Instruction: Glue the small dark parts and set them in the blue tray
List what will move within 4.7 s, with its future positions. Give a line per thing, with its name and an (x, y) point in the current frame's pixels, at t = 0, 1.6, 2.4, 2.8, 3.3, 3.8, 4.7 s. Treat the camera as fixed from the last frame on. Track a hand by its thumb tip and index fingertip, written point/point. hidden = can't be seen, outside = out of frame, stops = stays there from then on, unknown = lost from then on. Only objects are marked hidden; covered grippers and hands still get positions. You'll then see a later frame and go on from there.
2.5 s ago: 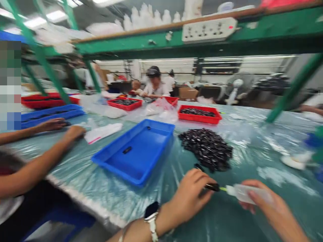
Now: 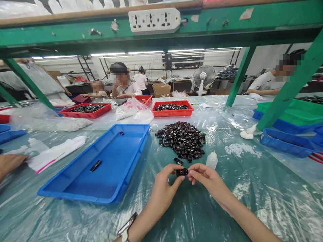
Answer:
translucent glue bottle with yellow-green nozzle: (211, 161) (211, 161) (211, 165) (210, 166) (210, 167) (211, 168) (217, 174)
small glossy dark part: (182, 172) (79, 179) stops
small glossy dark part: (178, 161) hidden (172, 165) (173, 165) (172, 170) (169, 172) (180, 166)
left hand: (183, 176)/(184, 170) (177, 180)/(185, 163) (177, 162)/(180, 164) (176, 165)/(180, 162) (175, 170)/(175, 173) (172, 174)/(164, 176) (181, 166)/(185, 164)
right hand: (189, 170)/(187, 173) (207, 169)/(214, 152) (209, 166)/(207, 160) (207, 168)/(206, 162) (207, 169)/(206, 163) (208, 170)/(206, 162) (214, 172)/(207, 167)

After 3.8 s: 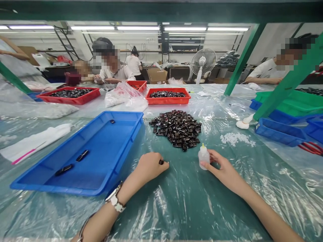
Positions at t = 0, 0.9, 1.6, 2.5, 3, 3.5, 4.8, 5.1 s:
translucent glue bottle with yellow-green nozzle: (204, 157) (210, 164) (217, 166) (218, 166) stops
small glossy dark part: (161, 162) (173, 156) (183, 171) (186, 175) (186, 175) (185, 174) (186, 169) (186, 169)
left hand: (164, 163)/(155, 166) (174, 156)/(178, 154) (186, 177)/(188, 166) (189, 180)/(190, 170) (190, 180)/(190, 170) (189, 180)/(192, 168) (184, 172)/(188, 165) (184, 173)/(188, 165)
right hand: (201, 159)/(199, 152) (208, 162)/(200, 157) (216, 164)/(210, 162) (215, 162)/(212, 163) (214, 162)/(212, 164) (214, 164)/(212, 164) (215, 160)/(213, 161) (215, 161)/(213, 162)

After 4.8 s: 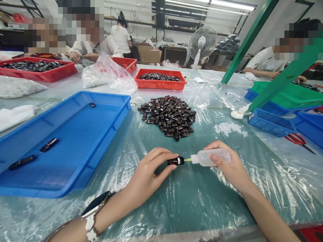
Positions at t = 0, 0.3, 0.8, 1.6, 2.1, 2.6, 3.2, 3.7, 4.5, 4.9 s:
translucent glue bottle with yellow-green nozzle: (212, 157) (212, 157) (212, 156) (206, 140) (206, 141) (206, 141) (206, 141) (206, 141) (201, 139) (204, 142)
small glossy dark part: (176, 161) (176, 161) (175, 160) (153, 137) (153, 136) (160, 140) (166, 143) (65, 130) stops
small glossy dark part: hidden hidden hidden hidden hidden hidden hidden hidden (153, 109) (156, 121)
left hand: (173, 165)/(179, 158) (174, 166)/(179, 158) (173, 165)/(179, 157) (155, 138)/(155, 136) (150, 138)/(153, 134) (156, 143)/(160, 138) (159, 149)/(165, 142) (131, 133)/(128, 117) (158, 111)/(155, 107) (160, 118)/(159, 122)
right hand: (208, 153)/(206, 153) (208, 154)/(205, 153) (209, 152)/(206, 153) (210, 142)/(222, 136) (159, 153)/(159, 154) (171, 138)/(170, 140) (168, 143)/(167, 140) (229, 137)/(237, 126) (197, 142)/(196, 135) (198, 145)/(198, 138)

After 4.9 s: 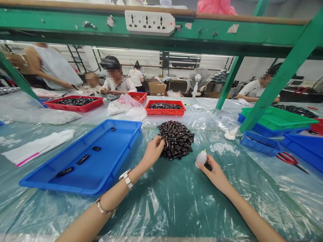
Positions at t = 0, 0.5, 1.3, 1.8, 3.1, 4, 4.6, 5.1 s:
translucent glue bottle with yellow-green nozzle: (201, 159) (202, 159) (209, 194) (207, 196) (211, 197) stops
small glossy dark part: (163, 141) (168, 163) (172, 182) (178, 180) (183, 193) (183, 192) (183, 184) (183, 185)
left hand: (166, 139)/(165, 142) (172, 163)/(171, 164) (180, 178)/(170, 190) (180, 183)/(185, 181) (188, 200)/(190, 192) (188, 200)/(190, 190) (182, 189)/(188, 181) (182, 189)/(188, 183)
right hand: (197, 162)/(198, 156) (198, 161)/(200, 156) (217, 193)/(211, 189) (210, 196)/(207, 193) (214, 200)/(213, 197) (213, 198)/(212, 197) (210, 198)/(213, 196) (210, 200)/(213, 197)

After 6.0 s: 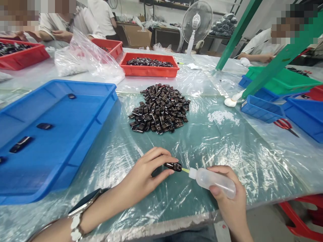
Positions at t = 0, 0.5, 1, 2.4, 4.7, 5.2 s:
translucent glue bottle with yellow-green nozzle: (213, 182) (217, 148) (199, 144) (199, 144) hidden hidden
small glossy dark part: (173, 166) (160, 147) (167, 151) (179, 167) (57, 104) (57, 104)
small glossy dark part: hidden hidden hidden hidden (144, 148) (151, 149)
left hand: (172, 170)/(180, 164) (162, 149)/(165, 145) (165, 154)/(168, 149) (174, 173)/(182, 165) (148, 147)/(153, 146) (154, 150)/(155, 143)
right hand: (211, 183)/(209, 172) (211, 153)/(211, 141) (180, 168)/(179, 160) (188, 166)/(186, 171) unknown

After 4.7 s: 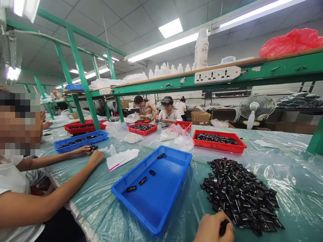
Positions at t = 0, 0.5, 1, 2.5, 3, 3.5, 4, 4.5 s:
small glossy dark part: (224, 227) (231, 235) outside outside outside outside outside outside
left hand: (230, 229)/(236, 232) (238, 240)/(235, 229) outside outside outside outside outside outside

